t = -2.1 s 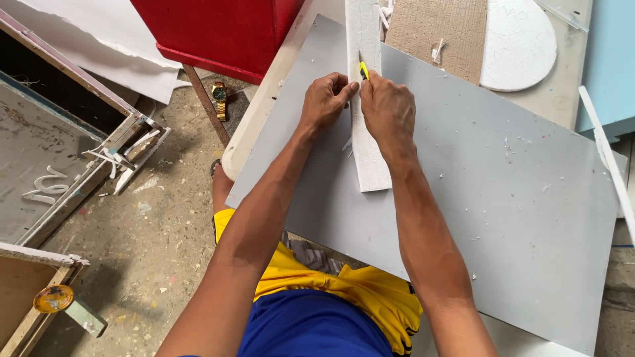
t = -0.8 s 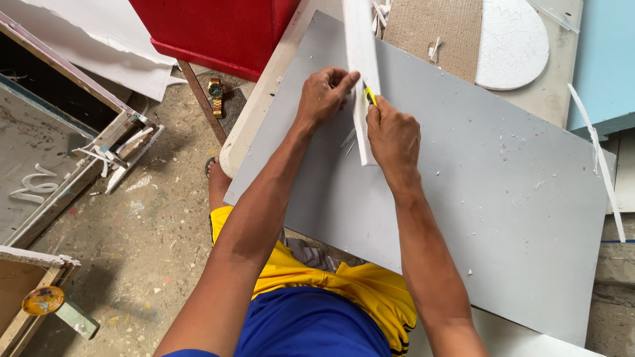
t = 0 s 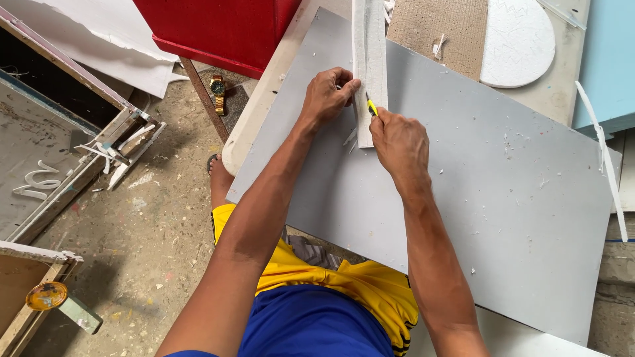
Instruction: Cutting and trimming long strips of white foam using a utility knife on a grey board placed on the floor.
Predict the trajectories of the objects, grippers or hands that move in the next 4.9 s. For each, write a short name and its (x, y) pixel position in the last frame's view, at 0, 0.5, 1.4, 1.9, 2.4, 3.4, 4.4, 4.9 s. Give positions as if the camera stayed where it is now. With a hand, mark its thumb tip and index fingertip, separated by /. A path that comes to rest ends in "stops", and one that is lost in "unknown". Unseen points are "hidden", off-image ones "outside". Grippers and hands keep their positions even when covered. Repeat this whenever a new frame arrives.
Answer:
yellow utility knife: (372, 107) (373, 128) (374, 161) (422, 99) (404, 96) (417, 95) (401, 103) (390, 141)
wide white foam strip: (372, 52) (371, 50) (352, 52) (366, 48) (398, 60) (413, 71) (393, 73) (377, 128)
narrow white foam strip: hidden hidden (337, 48) (346, 43) (344, 36) (364, 54) (353, 35) (351, 73)
left hand: (357, 81)/(355, 84) (354, 78)/(352, 79) (362, 75)/(345, 79) (368, 77)/(350, 81) (347, 67)/(348, 77) (345, 92)/(355, 80) (340, 74)/(359, 77) (332, 95)/(347, 87)
right hand: (378, 119)/(378, 113) (378, 141)/(385, 135) (380, 172)/(384, 172) (416, 106)/(409, 117) (379, 104)/(386, 110) (403, 102)/(402, 108) (388, 108)/(383, 110) (380, 159)/(395, 165)

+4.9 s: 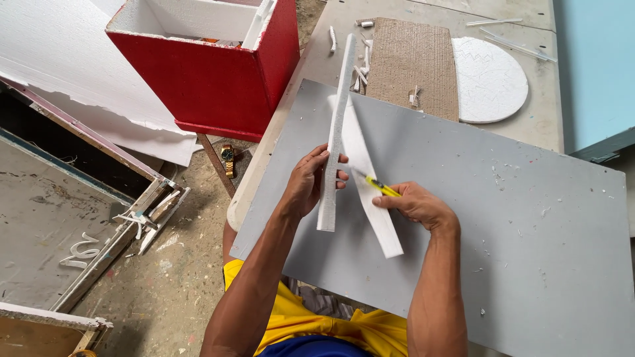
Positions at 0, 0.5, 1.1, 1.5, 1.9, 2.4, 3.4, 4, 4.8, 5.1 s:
yellow utility knife: (380, 186) (405, 166) (445, 161) (437, 158) (411, 165) (369, 158) (368, 165) (364, 168) (360, 164) (360, 160)
narrow white foam strip: (337, 132) (337, 146) (319, 123) (298, 123) (292, 163) stops
left hand: (322, 152)/(336, 144) (317, 162)/(320, 155) (314, 128)/(313, 112) (369, 163)/(361, 142) (356, 154)/(350, 147) (359, 158)/(354, 150) stops
right hand: (373, 204)/(389, 208) (396, 171)/(407, 190) (418, 153)/(418, 137) (403, 152)/(406, 136) (394, 160)/(400, 167) (373, 169)/(361, 175) (368, 178)/(371, 172) (366, 179)/(368, 174) (363, 177)/(361, 173) (364, 174)/(364, 168)

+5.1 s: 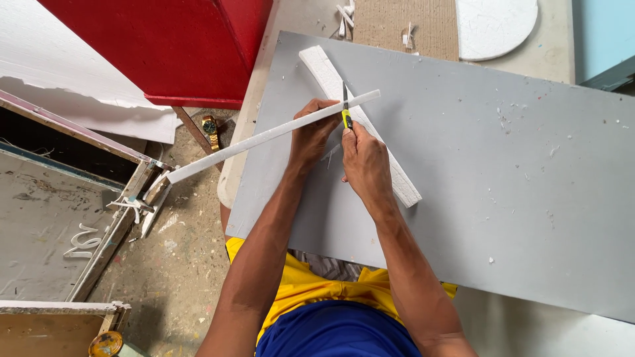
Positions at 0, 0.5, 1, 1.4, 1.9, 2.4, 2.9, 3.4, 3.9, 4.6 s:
yellow utility knife: (346, 117) (344, 121) (343, 123) (339, 125) (336, 122) (333, 127) (327, 141) (355, 84) (401, 142) (342, 131)
narrow white foam strip: (275, 133) (275, 135) (276, 134) (274, 134) (274, 135) (275, 133) (273, 131) (312, 58) (298, 69) (315, 64)
left hand: (342, 116)/(341, 106) (343, 120)/(341, 110) (344, 119)/(342, 112) (345, 118)/(340, 112) (345, 117)/(340, 112) (344, 116)/(339, 113) (349, 114)/(342, 107) (344, 135)/(346, 138) (321, 118)/(330, 107) (324, 106)/(321, 82)
right hand: (351, 132)/(351, 126) (348, 136)/(349, 131) (347, 137)/(347, 133) (343, 141)/(343, 135) (341, 139)/(340, 132) (337, 144)/(336, 138) (332, 159)/(330, 153) (347, 94)/(337, 90) (405, 153)/(394, 153) (345, 149)/(349, 130)

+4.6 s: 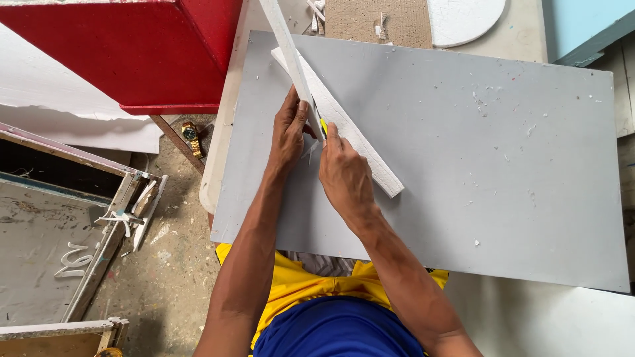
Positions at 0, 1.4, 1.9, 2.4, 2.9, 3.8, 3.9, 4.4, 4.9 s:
yellow utility knife: (323, 125) (322, 128) (328, 141) (332, 155) (351, 84) (437, 52) (455, 43) (350, 67) (377, 1)
narrow white foam strip: (292, 60) (284, 55) (283, 53) (279, 53) (283, 31) (291, 75) (317, 82) (345, 40) (344, 62)
left hand: (304, 101)/(299, 77) (299, 99)/(293, 74) (300, 99)/(294, 74) (299, 99)/(292, 76) (301, 97)/(304, 84) (192, 68)/(197, 63) (206, 98)/(211, 93) (324, 142)/(331, 142) (319, 161)/(329, 166)
right hand: (328, 143)/(330, 124) (330, 150)/(330, 132) (335, 160)/(334, 144) (339, 174)/(339, 158) (339, 94)/(336, 110) (416, 63)/(413, 67) (437, 45)/(431, 45) (345, 66)/(332, 73) outside

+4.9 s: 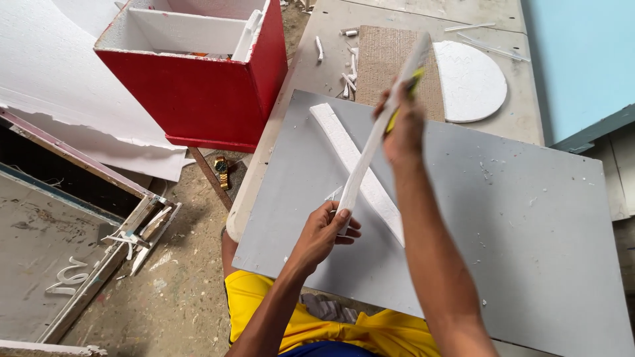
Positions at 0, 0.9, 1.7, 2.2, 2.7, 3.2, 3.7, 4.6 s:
yellow utility knife: (409, 89) (380, 150) (438, 158) (417, 169) (396, 170) (384, 174) (378, 138) (345, 109)
wide white foam strip: (365, 180) (365, 180) (365, 180) (372, 139) (388, 148) (371, 149) (359, 172) (363, 175)
narrow white foam strip: (378, 129) (267, 50) hidden hidden hidden hidden hidden hidden
left hand: (346, 206)/(351, 212) (291, 43)/(305, 69) (347, 169)/(377, 157) (360, 142)/(351, 152) (357, 191)/(358, 168) (339, 123)/(335, 123) (339, 130)/(337, 127) (341, 136)/(336, 127)
right hand: (410, 79)/(394, 80) (373, 156)/(366, 147) (429, 162)/(422, 157) (409, 168)/(406, 159) (382, 176)/(389, 162) (369, 182)/(372, 166) (367, 145)/(376, 142) (345, 121)/(351, 109)

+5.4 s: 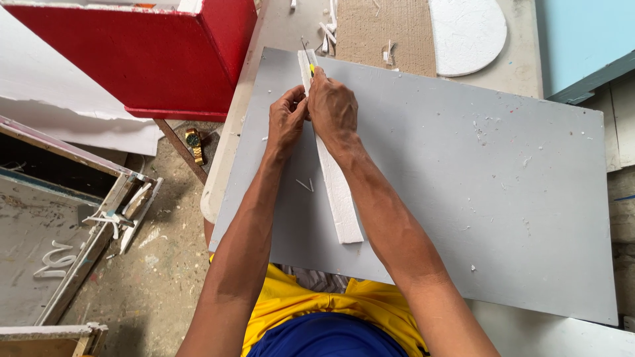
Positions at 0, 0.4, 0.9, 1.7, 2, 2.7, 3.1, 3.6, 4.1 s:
yellow utility knife: (312, 67) (313, 67) (300, 71) (305, 86) stops
wide white foam strip: (326, 153) (325, 150) (315, 158) (322, 172) stops
left hand: (310, 97)/(309, 88) (310, 100)/(305, 88) (292, 96)/(298, 88) (299, 102)/(293, 91) (295, 87)/(300, 94) stops
right hand: (314, 80)/(316, 70) (316, 83)/(318, 70) (303, 85)/(308, 68) (308, 99)/(310, 86) stops

